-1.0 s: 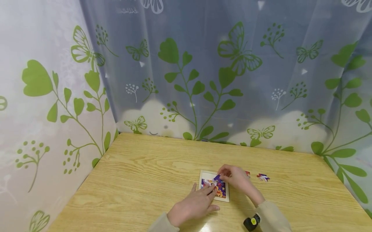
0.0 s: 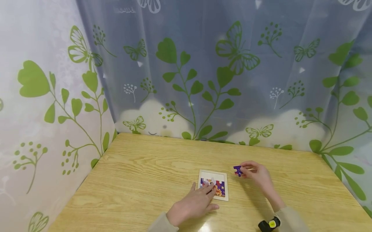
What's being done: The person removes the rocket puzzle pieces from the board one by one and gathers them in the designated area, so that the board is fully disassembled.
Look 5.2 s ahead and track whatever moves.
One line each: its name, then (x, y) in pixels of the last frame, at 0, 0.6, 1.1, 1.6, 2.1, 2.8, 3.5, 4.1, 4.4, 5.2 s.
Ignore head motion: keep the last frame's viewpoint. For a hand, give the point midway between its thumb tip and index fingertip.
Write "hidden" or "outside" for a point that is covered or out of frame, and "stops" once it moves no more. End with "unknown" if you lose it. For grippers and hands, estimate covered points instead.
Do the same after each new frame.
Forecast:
purple corner puzzle piece: (238, 171) (262, 169) (281, 171) (282, 177) stops
right hand: (237, 164) (261, 161) (277, 166) (279, 171) (278, 173) (277, 164) (252, 158) (227, 158) (217, 163) (207, 175)

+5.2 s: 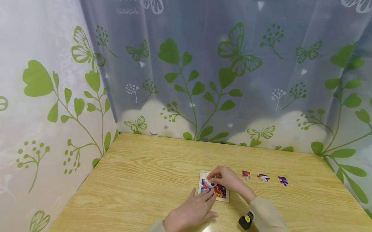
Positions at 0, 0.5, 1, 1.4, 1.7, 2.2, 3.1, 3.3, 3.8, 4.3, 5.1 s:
purple and white edge puzzle piece: (206, 183) (206, 183) (207, 182) (206, 183) (207, 180) (217, 174) (241, 176) (244, 177) (247, 183) (248, 187) (249, 188)
right hand: (208, 176) (209, 177) (207, 176) (207, 176) (208, 173) (218, 168) (240, 169) (242, 171) (246, 177) (247, 180) (247, 179)

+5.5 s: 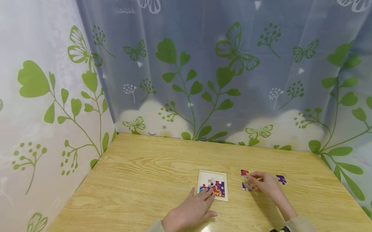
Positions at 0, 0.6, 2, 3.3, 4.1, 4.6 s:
white puzzle piece with rocket window: (212, 183) (212, 183) (212, 183) (211, 182) (222, 174) (239, 177)
right hand: (243, 174) (229, 172) (214, 178) (211, 175) (221, 166) (237, 168)

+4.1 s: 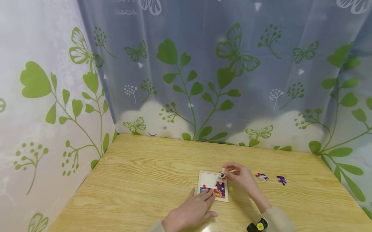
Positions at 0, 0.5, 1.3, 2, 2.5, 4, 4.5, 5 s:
white puzzle piece with rocket window: (223, 175) (239, 177) (263, 184) (265, 189) stops
right hand: (222, 167) (237, 168) (260, 176) (260, 182) (260, 178) (223, 178) (220, 183) (218, 182)

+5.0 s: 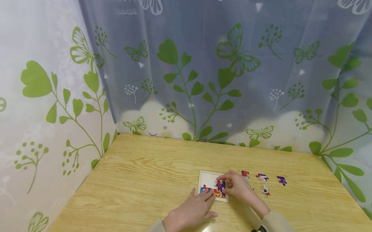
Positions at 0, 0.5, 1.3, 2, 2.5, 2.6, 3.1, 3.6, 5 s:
red and purple starry puzzle piece: (221, 184) (221, 184) (221, 184) (223, 180) (233, 178) (236, 177) (258, 179) (280, 183) (287, 194)
right hand: (218, 182) (219, 183) (219, 178) (222, 174) (230, 171) (233, 171) (254, 172) (274, 176) (278, 175)

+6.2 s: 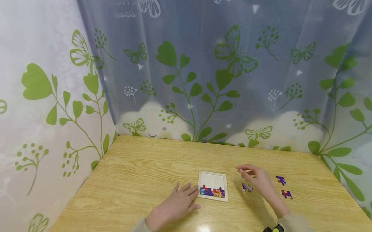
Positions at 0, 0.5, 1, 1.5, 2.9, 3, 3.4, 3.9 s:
blue puzzle piece with red tab: (203, 191) (203, 191) (203, 191) (204, 190) (210, 184) (212, 183) (227, 183) (240, 187)
right hand: (235, 166) (214, 172) (207, 181) (206, 184) (209, 175) (212, 175) (225, 174) (237, 178)

